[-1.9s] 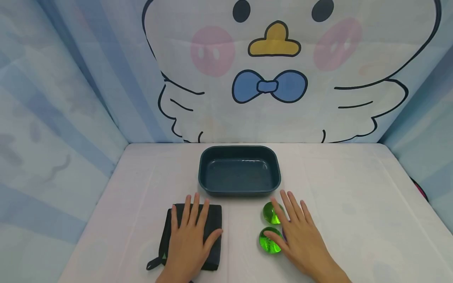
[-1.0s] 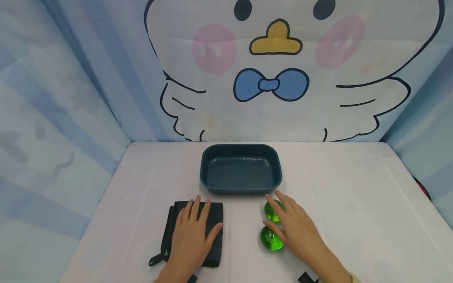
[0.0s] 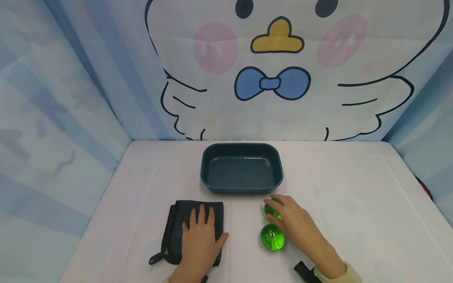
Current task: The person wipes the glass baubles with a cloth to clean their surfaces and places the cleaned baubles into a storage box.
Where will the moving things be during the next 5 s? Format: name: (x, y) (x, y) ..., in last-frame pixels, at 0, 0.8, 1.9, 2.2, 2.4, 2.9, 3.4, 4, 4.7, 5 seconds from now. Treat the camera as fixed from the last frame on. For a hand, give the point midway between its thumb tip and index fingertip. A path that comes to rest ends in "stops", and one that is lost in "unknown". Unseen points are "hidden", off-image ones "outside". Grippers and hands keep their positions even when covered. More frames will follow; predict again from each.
dark gray cloth: (194, 230) (193, 228) (197, 224) (202, 224) (206, 223) (214, 220) (217, 217) (229, 221) stops
green glass bauble: (274, 210) (275, 210) (277, 206) (275, 205) (272, 206) (255, 212) (242, 213) (245, 209) stops
left hand: (221, 221) (215, 223) (207, 214) (210, 212) (212, 210) (213, 204) (214, 204) (226, 208) (234, 209) (235, 208)
right hand: (266, 209) (269, 212) (270, 207) (269, 206) (266, 207) (253, 211) (242, 211) (244, 204) stops

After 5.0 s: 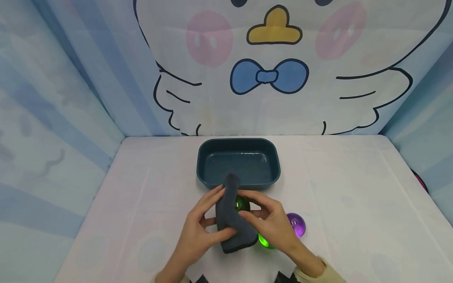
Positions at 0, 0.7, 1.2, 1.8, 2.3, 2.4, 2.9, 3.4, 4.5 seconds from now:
right hand: (240, 200) (242, 200) (239, 201) (244, 205) (244, 200) (244, 201) (246, 212) (248, 207) (247, 208)

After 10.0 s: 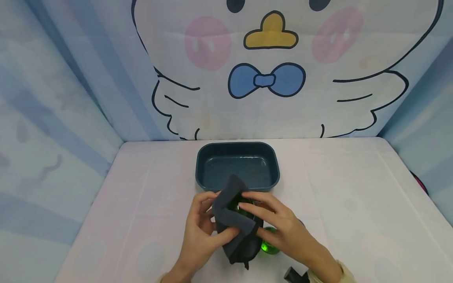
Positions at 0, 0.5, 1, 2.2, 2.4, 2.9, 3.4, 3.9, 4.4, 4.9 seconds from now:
right hand: (246, 216) (249, 207) (247, 209) (248, 203) (250, 207) (250, 211) (250, 203) stops

